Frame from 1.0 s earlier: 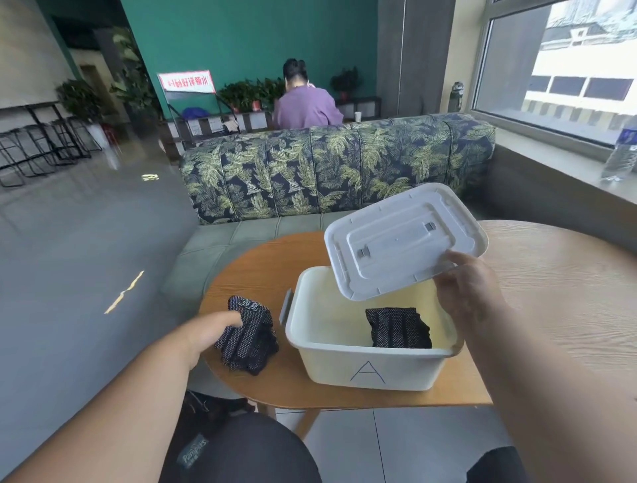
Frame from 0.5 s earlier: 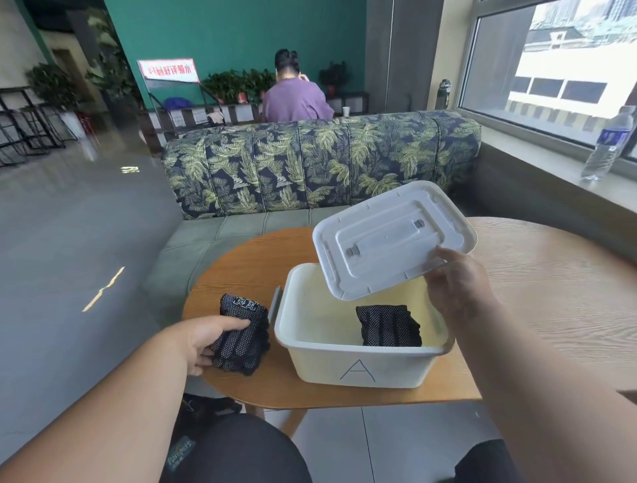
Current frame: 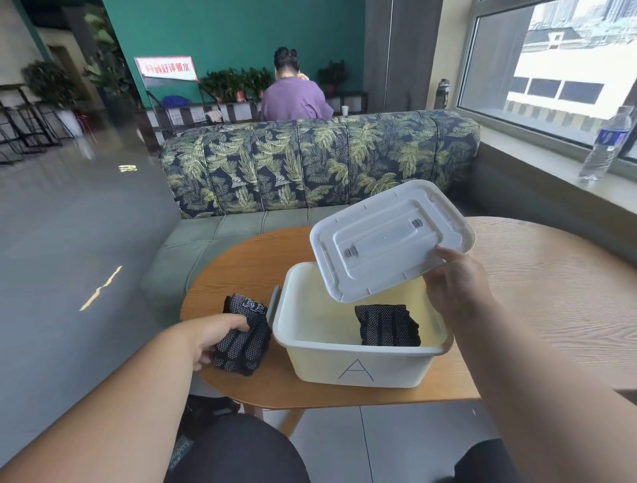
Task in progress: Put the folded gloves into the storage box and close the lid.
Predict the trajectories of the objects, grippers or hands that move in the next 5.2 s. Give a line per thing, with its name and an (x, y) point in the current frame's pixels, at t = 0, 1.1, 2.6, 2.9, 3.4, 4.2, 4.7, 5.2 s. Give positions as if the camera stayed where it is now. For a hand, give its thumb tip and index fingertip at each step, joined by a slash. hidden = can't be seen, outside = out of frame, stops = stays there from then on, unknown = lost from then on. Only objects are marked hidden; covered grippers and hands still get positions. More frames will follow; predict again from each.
folded black dotted gloves with white lettering: (242, 335) (302, 277) (333, 320) (335, 322) (330, 322) (327, 329) (319, 329) (319, 329)
white plastic box lid: (390, 240) (391, 243) (391, 235) (389, 236) (394, 231) (389, 231) (367, 219) (359, 271)
left hand: (251, 330)/(230, 336) (291, 278)/(305, 282) (315, 323)/(311, 330) (306, 307)/(307, 307) (324, 325)/(334, 294) (328, 334)/(325, 310) (301, 262)/(298, 253) (272, 282)/(276, 273)
right hand: (431, 252)/(433, 247) (431, 253)/(433, 250) (428, 245)/(441, 241) (427, 245)/(440, 240) (427, 244)/(441, 239) (425, 246)/(438, 238) (414, 247)/(419, 228) (432, 271)/(418, 253)

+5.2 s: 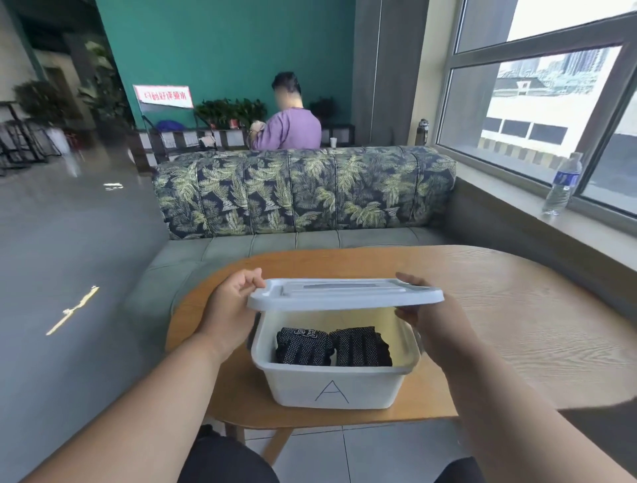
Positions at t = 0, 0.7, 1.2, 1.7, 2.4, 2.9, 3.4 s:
white plastic box lid: (343, 293) (332, 325) (330, 323) (330, 321) (333, 321) (333, 322) (332, 313)
left hand: (263, 301)/(266, 293) (277, 319)/(270, 301) (273, 326)/(270, 323) (264, 317)/(264, 318) (267, 322)/(275, 323) (262, 313)/(255, 324) (272, 311)/(267, 316)
right hand: (409, 294)/(396, 277) (424, 317)/(412, 291) (390, 314)/(405, 302) (395, 313)/(402, 305) (399, 317)/(396, 324) (400, 314)/(400, 325) (394, 308)/(398, 319)

